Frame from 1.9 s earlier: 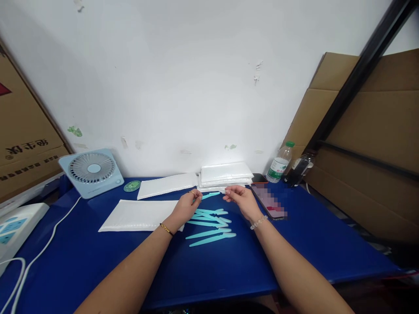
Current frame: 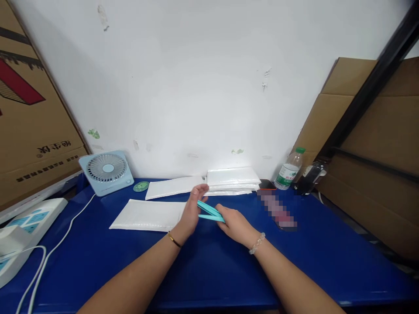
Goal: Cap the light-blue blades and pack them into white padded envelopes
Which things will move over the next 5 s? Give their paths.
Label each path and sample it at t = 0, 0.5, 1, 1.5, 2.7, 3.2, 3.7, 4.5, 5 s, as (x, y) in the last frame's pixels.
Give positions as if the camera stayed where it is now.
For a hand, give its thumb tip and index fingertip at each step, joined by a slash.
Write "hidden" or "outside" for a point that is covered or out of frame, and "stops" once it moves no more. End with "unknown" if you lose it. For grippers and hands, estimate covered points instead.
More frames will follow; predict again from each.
white padded envelope: (149, 215) (153, 216) (182, 213) (189, 207) (164, 172) (177, 183) stops
white padded envelope: (232, 176) (232, 176) (232, 176) (232, 176) (232, 176) (232, 176) (226, 178) (190, 197) (173, 191)
bunch of light-blue blades: (211, 212) (221, 209) (225, 211) (241, 164) hidden hidden hidden hidden hidden
left hand: (194, 188)/(205, 184) (175, 229)/(184, 206) (200, 226)/(208, 206) (204, 212)/(206, 188) (162, 181)/(169, 180) (163, 184)/(168, 186) (174, 184)/(174, 185) (183, 183)/(176, 169) (156, 174)/(158, 160)
right hand: (220, 220)/(218, 218) (227, 216)/(228, 216) (229, 216)/(227, 215) (211, 181)/(209, 185) (187, 161)/(189, 165) (212, 172)/(210, 165) (245, 175)/(242, 171) (215, 234)/(214, 195) (206, 228)/(203, 197)

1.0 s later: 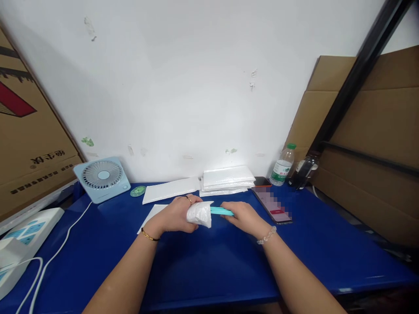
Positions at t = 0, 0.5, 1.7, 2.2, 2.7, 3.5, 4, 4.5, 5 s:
white padded envelope: (177, 215) (183, 209) (160, 176) (174, 186) stops
white padded envelope: (228, 174) (228, 174) (228, 174) (228, 174) (222, 178) (185, 199) (168, 194) (119, 185) (122, 230)
bunch of light-blue blades: (221, 211) (231, 165) hidden hidden hidden hidden hidden hidden hidden
bunch of light-blue blades: hidden hidden hidden hidden hidden hidden (192, 220) (178, 224) (192, 233)
left hand: (196, 227)/(204, 207) (198, 213)/(200, 190) (158, 185)/(166, 183) (160, 188)/(165, 190) (171, 187)/(171, 188) (177, 185)/(171, 172) (150, 178)/(152, 165) (135, 181)/(118, 156) (187, 211)/(185, 205)
right hand: (225, 215)/(223, 215) (204, 182)/(202, 186) (182, 164)/(185, 168) (208, 174)/(206, 167) (239, 174)/(237, 170) (212, 234)/(210, 195) (203, 228)/(200, 198) (204, 226)/(199, 210) (220, 213)/(215, 208)

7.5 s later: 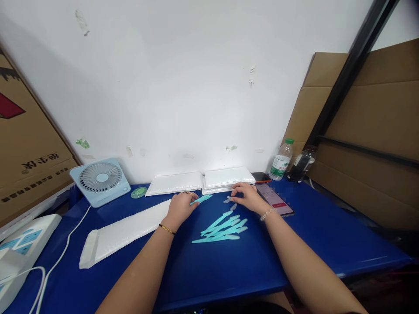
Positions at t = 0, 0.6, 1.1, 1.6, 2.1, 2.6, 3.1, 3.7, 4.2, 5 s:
light-blue blade: (216, 239) (216, 239) (216, 239) (216, 239) (216, 239) (216, 239) (216, 239) (216, 239) (216, 239) (218, 224)
left hand: (198, 203)/(198, 201) (206, 211)/(206, 214) (215, 216)/(212, 214) (198, 205)/(198, 202) (214, 218)/(214, 219) (211, 213)/(208, 209) (213, 210)/(209, 215) (212, 210)/(210, 212) (212, 211)/(204, 216) (217, 226)/(214, 229)
right hand: (232, 199)/(234, 199) (227, 208)/(229, 208) (232, 220)/(233, 217) (233, 206)/(234, 204) (230, 218)/(231, 217) (247, 228)/(243, 223) (230, 212)/(232, 213) (247, 239)/(245, 233) (233, 208)/(235, 211) (228, 224)/(230, 224)

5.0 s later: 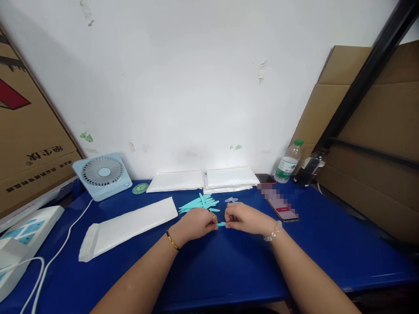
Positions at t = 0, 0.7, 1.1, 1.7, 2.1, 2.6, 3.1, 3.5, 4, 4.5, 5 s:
light-blue blade: (218, 225) (206, 198) (208, 200) (210, 203) (210, 203) (210, 227) (219, 263) stops
light-blue blade: hidden hidden hidden hidden hidden hidden (206, 209) (212, 210) (213, 206) (215, 207) (218, 236)
clear plastic blade cap: hidden (229, 191) (230, 196) (227, 195) (227, 197) (225, 215) (231, 242) stops
left hand: (217, 227)/(214, 230) (207, 198)/(204, 209) (208, 199)/(206, 206) (210, 201)/(205, 209) (209, 201)/(205, 208) (215, 211)/(211, 218) (204, 217)/(207, 215) (202, 211)/(207, 212) (204, 210)/(209, 209) (206, 211)/(211, 211) (198, 210)/(197, 208)
right hand: (229, 226)/(230, 226) (235, 193)/(231, 191) (233, 192)/(231, 193) (232, 192)/(231, 194) (231, 192)/(231, 198) (224, 212)/(228, 216) (239, 219)/(237, 218) (234, 203)/(233, 205) (234, 202)/(232, 205) (233, 205)/(230, 207) (242, 213)/(240, 211)

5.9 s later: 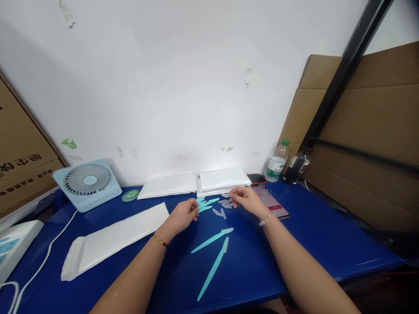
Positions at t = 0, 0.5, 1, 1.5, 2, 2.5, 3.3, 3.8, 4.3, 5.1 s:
light-blue blade: (207, 203) (209, 206) (209, 235) stops
light-blue blade: hidden hidden (196, 212) (207, 207) (210, 217) (201, 234) stops
light-blue blade: hidden hidden hidden hidden hidden (198, 208) (204, 205) (208, 228) stops
left hand: (198, 209)/(199, 211) (202, 212)/(202, 214) (194, 215)/(194, 212) (197, 212)/(196, 215) (203, 221)/(201, 222) (191, 211)/(191, 210) (197, 208)/(195, 210) (202, 216)/(199, 214) (191, 211)/(192, 213) (196, 209)/(196, 212)
right hand: (230, 195)/(230, 197) (223, 201)/(223, 203) (229, 216)/(225, 216) (225, 203)/(223, 206) (224, 213)/(221, 215) (218, 214)/(217, 214) (220, 199)/(222, 202) (226, 203)/(225, 204) (225, 206)/(224, 207) (221, 202)/(218, 202)

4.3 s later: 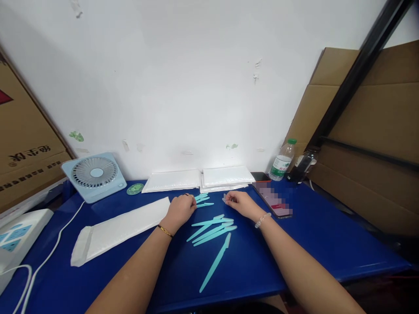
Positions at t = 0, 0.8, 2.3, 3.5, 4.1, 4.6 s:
left hand: (194, 206)/(194, 208) (199, 204)/(199, 207) (207, 201)/(205, 209) (195, 204)/(193, 205) (201, 203)/(200, 205) (195, 201)/(193, 196)
right hand: (227, 203)/(226, 204) (224, 198)/(221, 199) (231, 192)/(228, 191) (229, 204)/(229, 206) (222, 199)/(221, 202) (222, 199)/(220, 196)

